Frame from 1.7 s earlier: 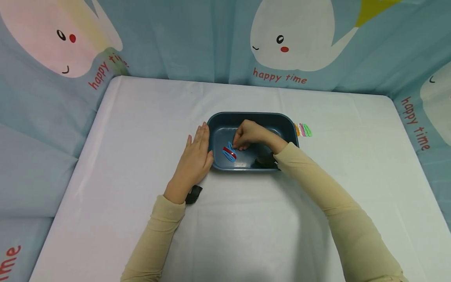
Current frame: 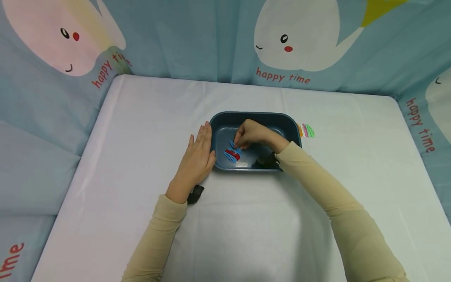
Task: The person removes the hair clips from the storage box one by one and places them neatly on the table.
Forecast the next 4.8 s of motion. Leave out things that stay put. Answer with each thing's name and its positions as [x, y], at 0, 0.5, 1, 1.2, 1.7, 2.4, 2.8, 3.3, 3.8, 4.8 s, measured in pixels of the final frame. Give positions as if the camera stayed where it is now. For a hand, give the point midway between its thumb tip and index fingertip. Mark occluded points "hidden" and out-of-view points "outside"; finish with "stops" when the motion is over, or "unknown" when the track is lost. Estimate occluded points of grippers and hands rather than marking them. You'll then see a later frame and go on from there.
blue snap hair clip: [235, 147] [236, 143] [248, 135] [252, 133] [270, 129] [284, 125] [288, 125] [293, 124] [300, 122] [313, 122]
right hand: [231, 146] [232, 139] [245, 133] [250, 131] [269, 128] [284, 124] [288, 123] [293, 122] [300, 121] [313, 121]

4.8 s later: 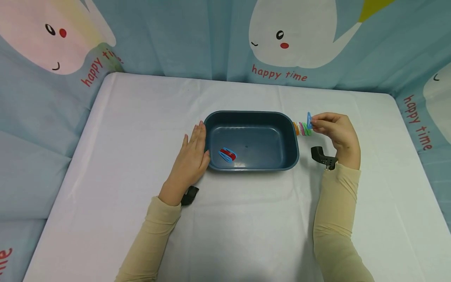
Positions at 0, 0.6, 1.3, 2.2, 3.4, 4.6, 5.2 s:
blue snap hair clip: [309, 121] [312, 124] [312, 129] stops
right hand: [309, 119] [313, 123] [312, 127] [311, 127] [311, 126] [308, 115] [294, 117]

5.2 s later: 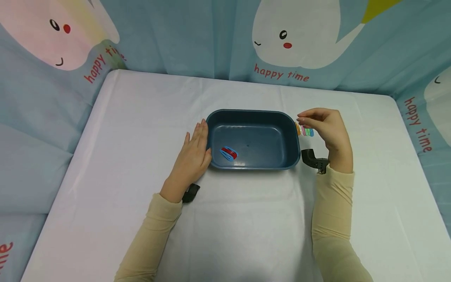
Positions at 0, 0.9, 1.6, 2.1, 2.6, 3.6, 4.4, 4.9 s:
blue snap hair clip: hidden hidden hidden [231, 149] [231, 150] [234, 150] [235, 139] [245, 136]
right hand: [296, 117] [259, 127] [230, 136] [229, 144] [227, 149] [229, 148] [232, 138] [242, 134]

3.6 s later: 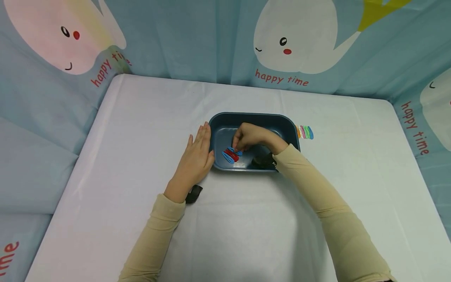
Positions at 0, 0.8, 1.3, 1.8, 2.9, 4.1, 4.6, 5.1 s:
blue snap hair clip: [235, 152] [237, 142] [246, 138] [256, 138] [287, 136] [312, 134] [318, 132] [316, 131]
right hand: [231, 150] [234, 140] [244, 137] [255, 136] [287, 136] [311, 134] [318, 131] [315, 130]

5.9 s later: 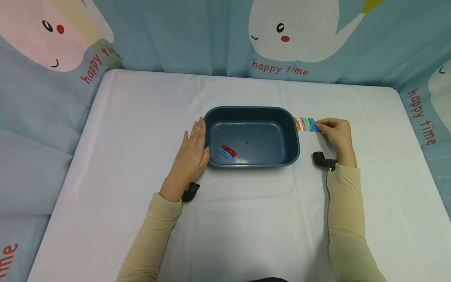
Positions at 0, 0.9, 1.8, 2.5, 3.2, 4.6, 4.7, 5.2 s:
right hand: [315, 123] [313, 124] [315, 124] [315, 119] [284, 121] [227, 140] [226, 142] [223, 152]

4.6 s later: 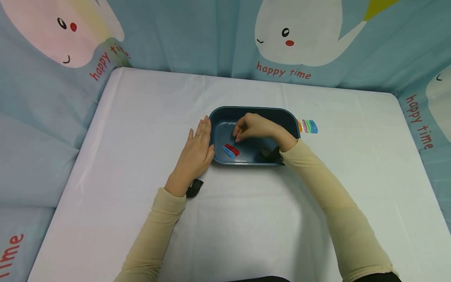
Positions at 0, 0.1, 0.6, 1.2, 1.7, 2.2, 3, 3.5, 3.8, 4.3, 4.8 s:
blue snap hair clip: [229, 152] [229, 152] [228, 151] [233, 148] [237, 145] [245, 138] [276, 126] [283, 127] [284, 127] [305, 122] [316, 121]
right hand: [231, 138] [229, 141] [227, 150] [229, 148] [235, 144] [243, 136] [277, 127] [283, 127] [283, 128] [304, 125] [315, 121]

